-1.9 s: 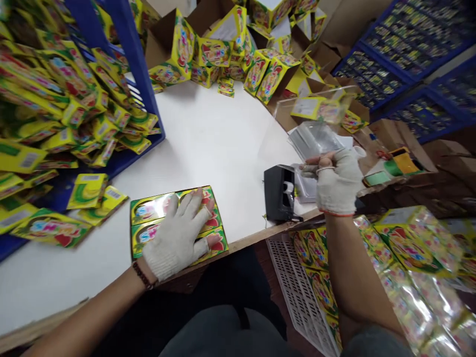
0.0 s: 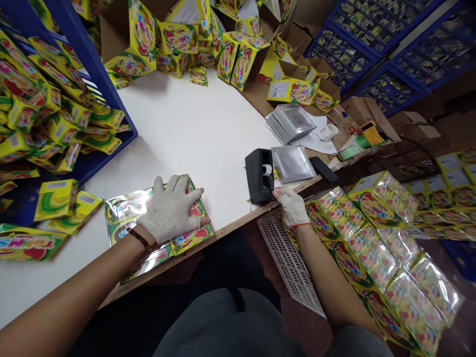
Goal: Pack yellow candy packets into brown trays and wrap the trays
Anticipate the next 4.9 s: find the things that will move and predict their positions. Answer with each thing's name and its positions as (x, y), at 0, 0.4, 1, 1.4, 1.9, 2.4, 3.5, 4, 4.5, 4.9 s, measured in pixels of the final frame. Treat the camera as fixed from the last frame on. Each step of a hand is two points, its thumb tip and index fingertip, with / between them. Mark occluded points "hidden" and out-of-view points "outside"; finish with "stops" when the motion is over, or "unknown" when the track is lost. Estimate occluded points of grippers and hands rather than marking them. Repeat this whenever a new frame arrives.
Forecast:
yellow display tray filled with candy packets: (160, 226) (160, 226) (160, 226) (160, 226) (164, 225) (177, 197) (182, 190) (179, 186) (179, 188) (182, 190)
clear plastic cover sheet: (155, 228) (156, 226) (159, 229) (162, 226) (164, 226) (179, 197) (182, 191) (177, 186) (177, 188) (182, 190)
left hand: (207, 218)/(201, 193) (207, 216)/(201, 192) (209, 225)/(201, 192) (199, 208)/(204, 192) (182, 225)/(182, 201) (161, 222)/(151, 197) (179, 235)/(182, 235) (182, 229)/(182, 234) (182, 226)/(181, 234) (179, 229)/(183, 232)
right hand: (274, 191)/(273, 195) (274, 206)/(274, 212) (231, 215)/(241, 224) (202, 211)/(212, 211) (204, 229)/(199, 212) (201, 223)/(185, 216) (230, 211)/(220, 207) (279, 194)/(278, 197) unknown

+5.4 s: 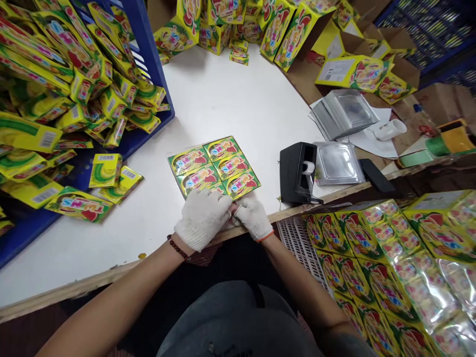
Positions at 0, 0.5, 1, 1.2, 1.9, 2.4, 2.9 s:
left hand: (228, 207)/(222, 209) (187, 172)/(189, 164) (210, 218)/(210, 220) (210, 215)/(208, 222) (210, 217)/(211, 222) (214, 207)/(216, 214) (215, 205)/(215, 213)
right hand: (224, 206)/(233, 216) (242, 163)/(248, 164) (233, 210)/(224, 187) (236, 209)/(224, 196) (230, 217)/(215, 214) (318, 189)/(311, 193) unknown

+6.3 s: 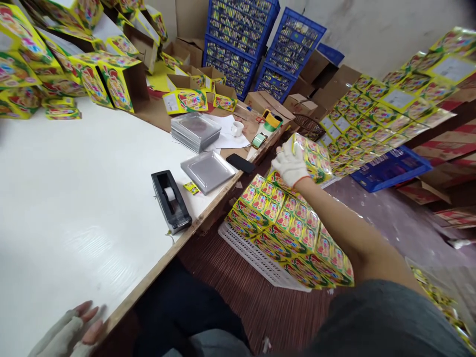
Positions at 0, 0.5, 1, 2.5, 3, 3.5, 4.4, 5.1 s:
open brown cardboard tray: hidden hidden hidden hidden hidden outside (58, 322) (44, 340)
right hand: (278, 169)/(272, 162) (261, 167)/(262, 173) (173, 155)/(171, 148) unknown

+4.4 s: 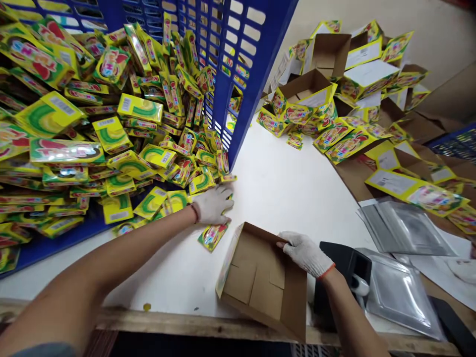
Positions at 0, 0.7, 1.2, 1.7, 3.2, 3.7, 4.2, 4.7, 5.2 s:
open brown cardboard tray: (264, 280) (259, 285) (259, 285) (259, 285) (259, 285) (259, 285) (259, 285) (257, 273) (257, 271)
large blue plastic crate of candy packets: (126, 114) (82, 97) (81, 109) (90, 172) stops
yellow candy packet: hidden hidden (234, 202) (239, 200) hidden (233, 310) stops
yellow candy packet: hidden (228, 197) (228, 197) (257, 205) (264, 272) (234, 272) stops
yellow candy packet: (213, 235) (213, 235) (213, 235) (213, 235) (213, 235) (181, 278) (230, 266) (232, 247) (235, 246)
left hand: (230, 221)/(230, 208) (176, 238)/(167, 215) (173, 262)/(163, 238) (243, 216)/(234, 206) (252, 318)/(243, 277) (172, 298)/(178, 278) (226, 301)/(214, 262) (236, 343)/(235, 345) (206, 252)/(203, 235)
right hand: (278, 243)/(275, 247) (235, 128)/(234, 124) (248, 143)/(248, 138) (255, 216)/(262, 205) (255, 283)/(248, 262) (231, 266)/(226, 261) (228, 299)/(225, 269) (241, 252)/(232, 243) (237, 264)/(229, 252)

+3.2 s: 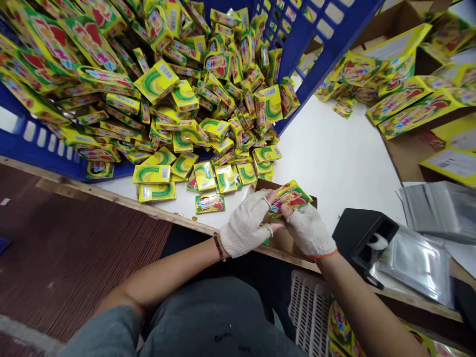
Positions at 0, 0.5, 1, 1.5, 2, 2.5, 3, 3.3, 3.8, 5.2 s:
open brown cardboard tray: (286, 220) (286, 220) (286, 220) (275, 213) stops
yellow candy packet: (289, 198) (254, 211) stops
yellow candy packet: (210, 203) (214, 204) (259, 193) (256, 192) (260, 193) stops
yellow candy packet: (226, 178) (226, 178) (226, 178) (226, 178) (225, 177) (235, 186) (285, 237) (279, 236) (285, 237) (285, 237)
yellow candy packet: (205, 176) (205, 176) (205, 176) (205, 176) (205, 176) (205, 176) (205, 176) (205, 176) (205, 176) (253, 190)
left hand: (275, 222)/(273, 194) (208, 213)/(212, 203) (257, 209)/(250, 181) (256, 245)/(254, 247) (236, 188)/(234, 175) (225, 175)/(225, 175) (236, 191)/(234, 184) (229, 189)/(231, 179) (224, 197)/(222, 188) (245, 189)/(241, 184)
right hand: (279, 205)/(273, 195) (254, 205)/(249, 202) (258, 210)/(254, 195) (265, 194)/(257, 188) (260, 202)/(253, 195) (258, 195)/(249, 185) (286, 229)/(280, 228) (278, 230)/(277, 225) (270, 223)/(271, 224) unknown

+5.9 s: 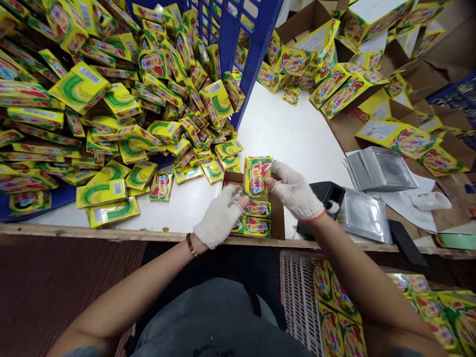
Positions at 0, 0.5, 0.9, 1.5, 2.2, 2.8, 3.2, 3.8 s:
yellow candy packet: (258, 176) (256, 193) stops
yellow candy packet: hidden hidden hidden hidden (230, 159) (244, 149) (248, 183) (229, 225)
left hand: (249, 199)/(247, 199) (271, 245)/(253, 231) (236, 178)/(239, 177) (218, 151)/(220, 148) (220, 163)/(233, 161) (240, 166)/(236, 147) (249, 201)/(247, 186) (207, 180)/(215, 177)
right hand: (264, 182)/(255, 174) (261, 190)/(258, 188) (257, 198)/(250, 192) (256, 195)/(248, 191) (267, 213)/(265, 213) (262, 220)/(258, 215) (255, 209)/(247, 200) (229, 218)/(226, 218)

